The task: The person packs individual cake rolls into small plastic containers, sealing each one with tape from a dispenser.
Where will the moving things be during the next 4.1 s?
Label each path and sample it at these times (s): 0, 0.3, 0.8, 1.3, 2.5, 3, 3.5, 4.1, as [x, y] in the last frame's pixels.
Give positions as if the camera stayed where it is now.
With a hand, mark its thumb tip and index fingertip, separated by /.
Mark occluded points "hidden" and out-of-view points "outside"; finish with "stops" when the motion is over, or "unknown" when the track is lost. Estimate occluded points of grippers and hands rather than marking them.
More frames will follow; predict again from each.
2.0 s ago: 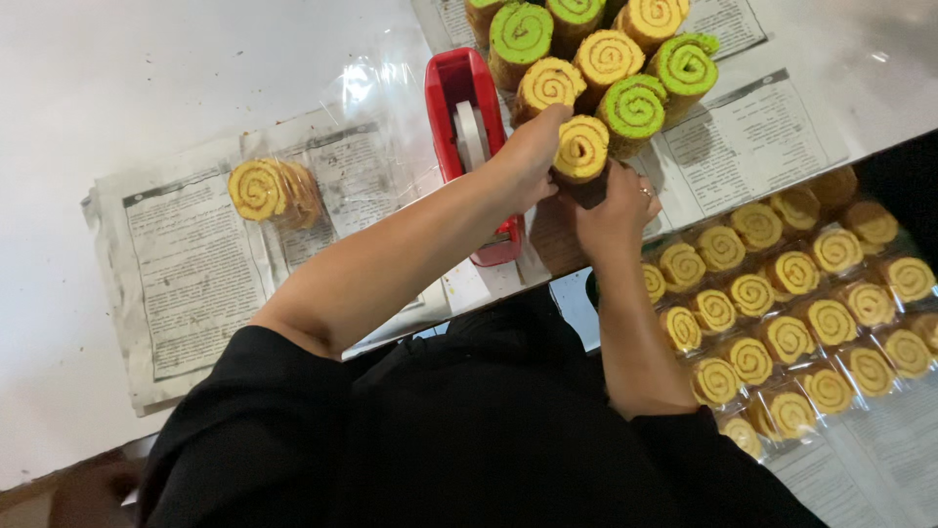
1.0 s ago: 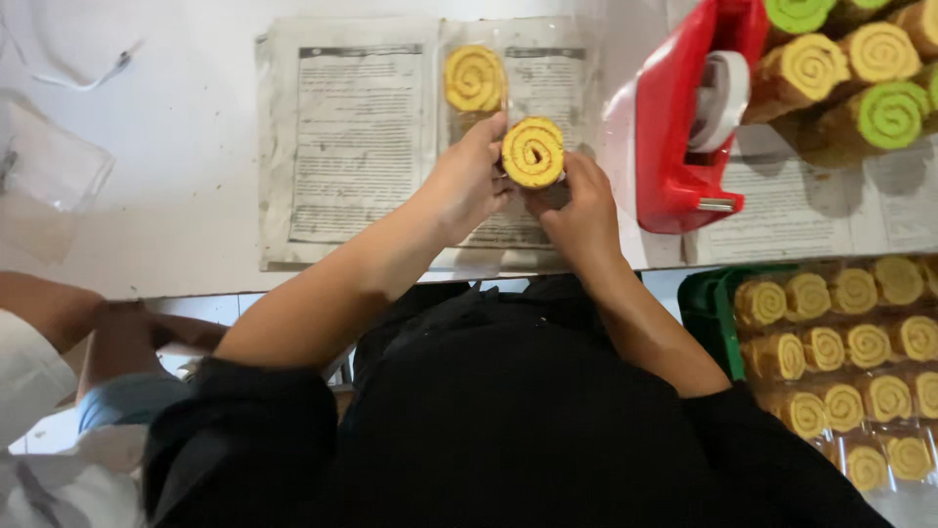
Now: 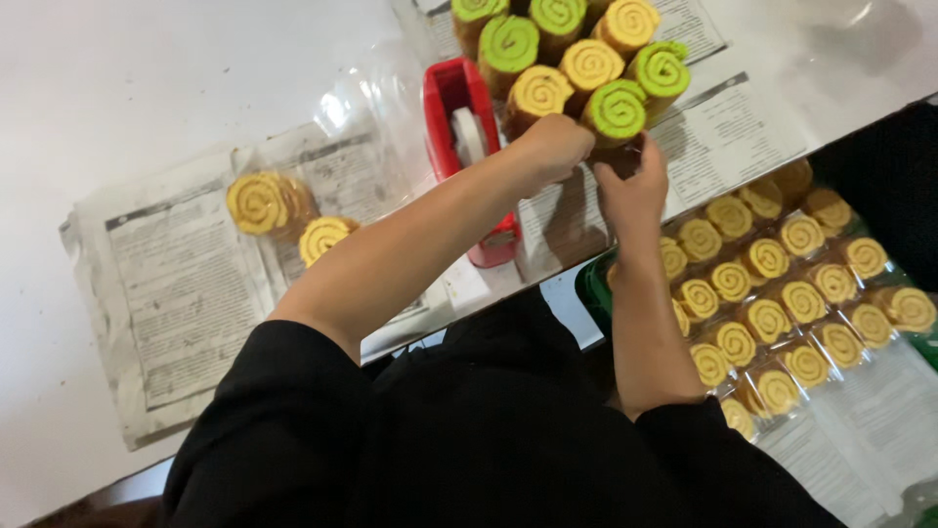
tall stack of green cake roll slices: [614, 116] [612, 122] [577, 133] [362, 175] [356, 161] [358, 160] [351, 164] [351, 164]
left hand: [601, 150]/[595, 131] [581, 158]/[579, 135] [540, 178]/[557, 115] [349, 222]/[373, 178] [332, 150]/[354, 168] [334, 140]/[346, 154] [491, 114]/[515, 99] [511, 104]/[510, 107]
right hand: [598, 165]/[632, 130] [591, 160]/[617, 124] [557, 170]/[599, 124] [388, 215]/[383, 155] [381, 200]/[391, 165] [381, 202]/[384, 166] [535, 165]/[535, 148] [551, 153]/[564, 131]

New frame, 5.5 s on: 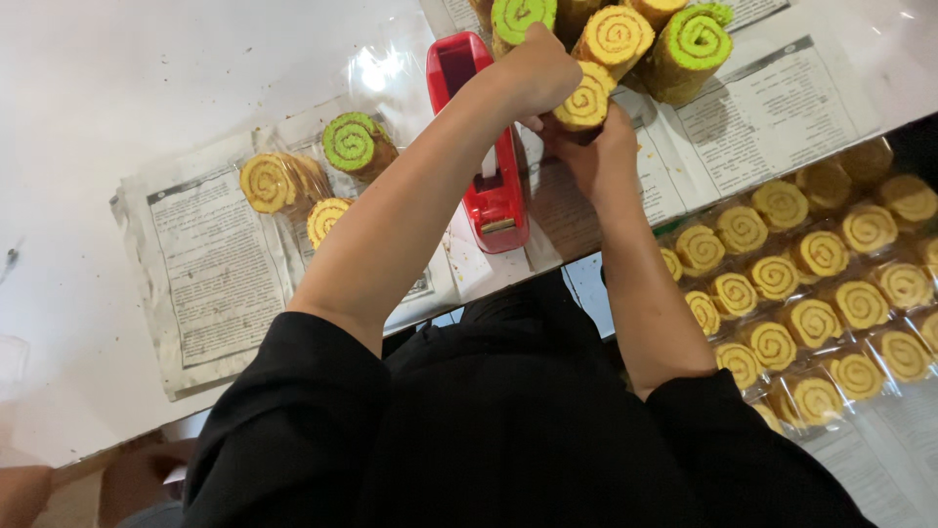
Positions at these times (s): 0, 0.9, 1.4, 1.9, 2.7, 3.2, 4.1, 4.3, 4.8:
stack of yellow cake roll slices: [580, 101] [567, 135] [578, 147] [580, 145] [586, 130] [600, 140] [454, 174] [325, 248] [302, 288]
left hand: [554, 75]/[542, 57] [549, 90]/[540, 95] [571, 102]/[565, 105] [571, 100]/[562, 108] [563, 99]/[552, 100] [605, 92]/[579, 108] [388, 154]/[413, 178] [255, 244]/[290, 280] [248, 298]/[275, 285]
right hand: [541, 131]/[568, 107] [573, 97]/[571, 115] [570, 107]/[576, 109] [580, 107]/[588, 114] [601, 97]/[614, 89] [582, 201]/[641, 118] [424, 242]/[451, 163] [318, 314]/[331, 230] [302, 332]/[311, 275]

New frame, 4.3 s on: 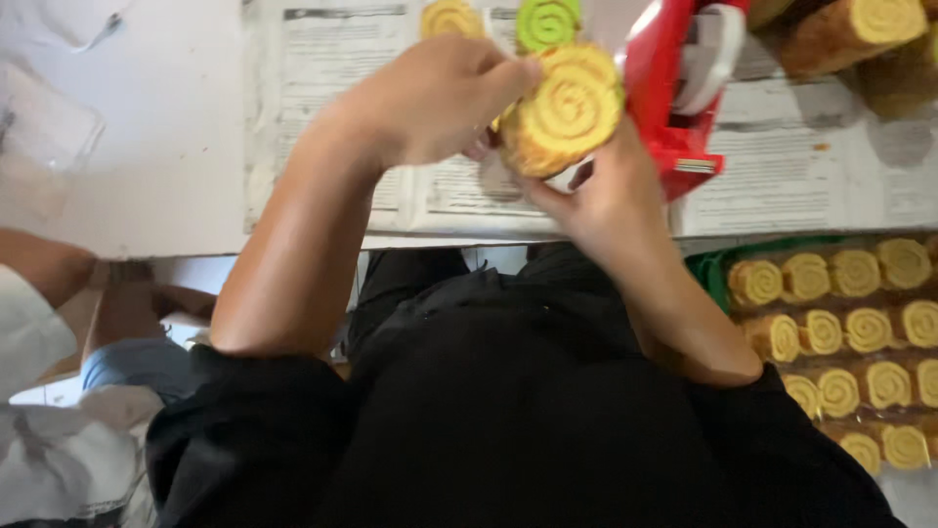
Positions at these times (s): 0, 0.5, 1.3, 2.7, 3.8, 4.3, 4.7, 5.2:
tall stack of green cake roll slices: [548, 25] [548, 25] [548, 25] [554, 35] outside [872, 54] [854, 95] [824, 102]
stack of yellow cake roll slices: [563, 109] [442, 161] [453, 160] stops
left hand: [541, 61]/[519, 127] [411, 144]/[421, 147] [413, 78]/[423, 59] outside/[550, 2] outside outside/[847, 46] [864, 72]/[821, 101] [858, 21]/[834, 18]
right hand: [508, 181]/[569, 94] [423, 208]/[459, 151] [593, 132]/[594, 115] [535, 85]/[600, 32] outside [886, 76]/[879, 68] [864, 108]/[860, 115] [879, 111]/[903, 88]

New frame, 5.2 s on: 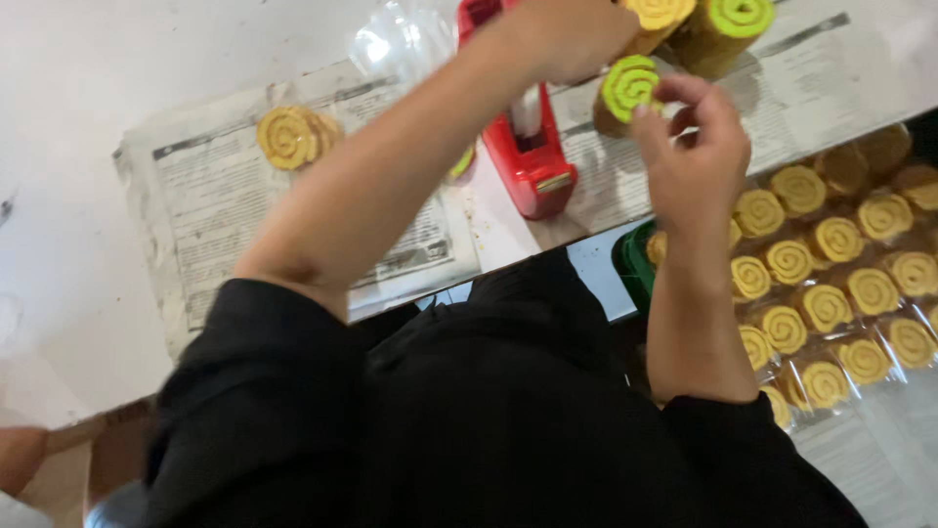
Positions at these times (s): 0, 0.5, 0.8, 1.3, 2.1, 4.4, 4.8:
short stack of green cake roll slices: [462, 161] [450, 167] [436, 138] [409, 83] [628, 90] [606, 96] [606, 96]
red tape dispenser: [516, 111] [511, 107] [510, 102] [517, 112] [509, 111] [470, 79] [473, 83]
bunch of clear plastic wrappers: [399, 41] [399, 41] [399, 41] [399, 41] [399, 41] [178, 110] [202, 184]
left hand: [612, 32]/[605, 28] [466, 152]/[440, 132] [477, 164]/[459, 146] [416, 111]/[385, 85] [631, 84]/[624, 44] [172, 137]/[173, 133] [218, 253]/[220, 241]
right hand: [646, 109]/[656, 86] [502, 180]/[549, 170] [522, 172]/[551, 171] [531, 175]/[559, 175] [515, 182]/[547, 175] [476, 140]/[524, 99] [439, 188]/[447, 161]

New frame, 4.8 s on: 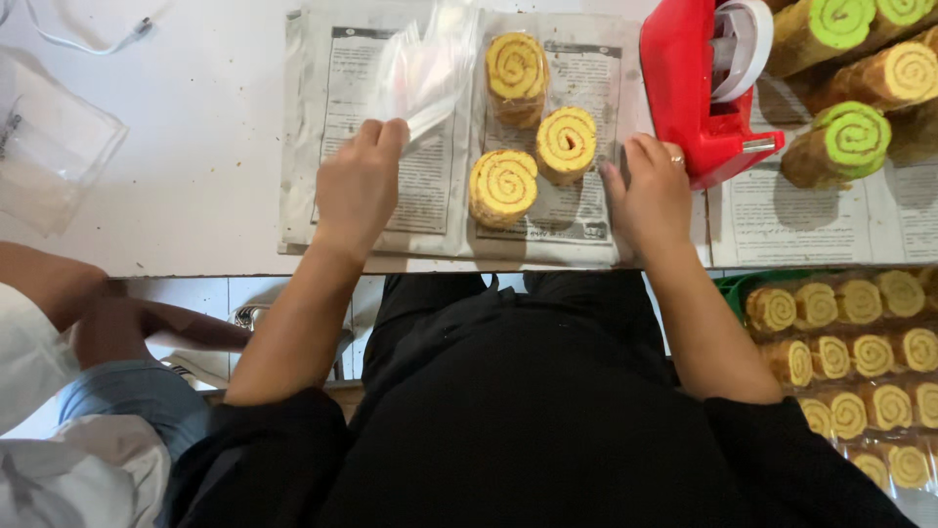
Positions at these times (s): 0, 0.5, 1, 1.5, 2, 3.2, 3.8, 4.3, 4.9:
bunch of clear plastic wrappers: [425, 70] [430, 124] [407, 118] stops
single clear plastic wrapper: hidden [676, 81] [672, 79] [572, 119] [521, 95] [552, 132] [566, 138] [576, 124] [600, 123]
single yellow cake roll slice: [567, 138] [567, 138] [567, 138] [567, 138] [566, 138] [559, 122] [570, 133] [575, 114] [597, 121]
left hand: [385, 149]/[394, 137] [435, 212]/[402, 141] [438, 169]/[434, 156] [544, 94]/[557, 92] [511, 120]/[523, 68] [538, 123]/[550, 104] [546, 111]/[559, 113] [568, 125]/[570, 90] [585, 140]/[587, 103]
right hand: [606, 167]/[628, 144] [678, 115]/[670, 117] [630, 110]/[650, 73] [609, 93]/[580, 107] [549, 186]/[577, 104] [595, 97]/[616, 48] [612, 124]/[587, 122] [590, 169]/[594, 161] [612, 132]/[638, 143]

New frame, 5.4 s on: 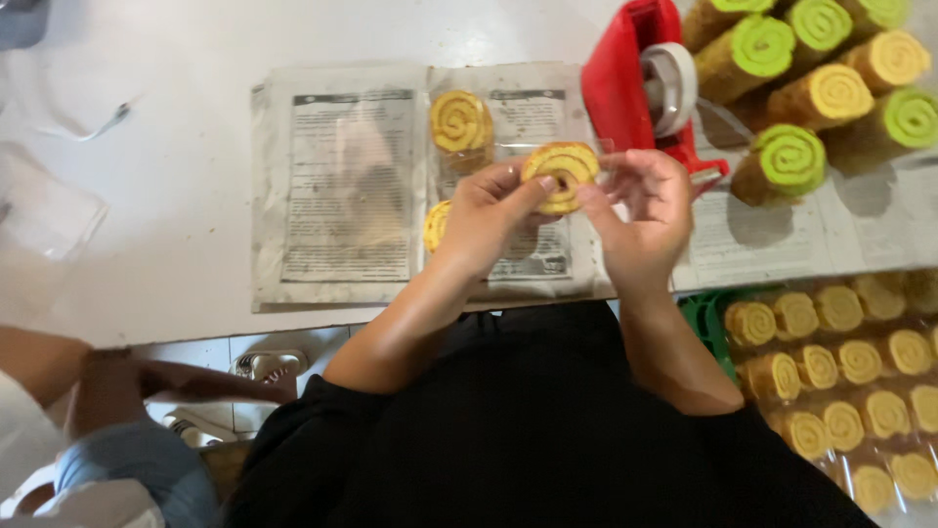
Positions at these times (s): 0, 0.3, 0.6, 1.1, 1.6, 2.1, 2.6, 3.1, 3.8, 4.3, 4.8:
single clear plastic wrapper: [572, 173] [612, 174] [621, 181] [620, 185] [620, 190] [604, 194] [558, 192] [546, 213] [537, 110] [514, 130] [499, 131]
single yellow cake roll slice: [560, 176] [597, 175] [605, 182] [605, 187] [605, 191] [590, 195] [548, 197] [540, 218] [535, 109] [513, 129] [500, 132]
left hand: [554, 180]/[551, 164] [585, 180]/[591, 173] [595, 184]/[604, 174] [599, 187]/[594, 171] [600, 191]/[594, 175] [583, 197]/[579, 183] [545, 201]/[549, 186] [536, 224]/[547, 202] [392, 162]/[395, 138] [400, 187]/[374, 183] [378, 154]/[379, 147]
right hand: [590, 181]/[640, 158] [711, 153]/[703, 157] [697, 150]/[695, 168] [723, 178]/[715, 189] [700, 197]/[704, 212] [651, 244]/[649, 241] [555, 187]/[560, 186] [563, 167]/[559, 167] [548, 102]/[564, 101] [526, 131]/[529, 119] [482, 164]/[479, 153]

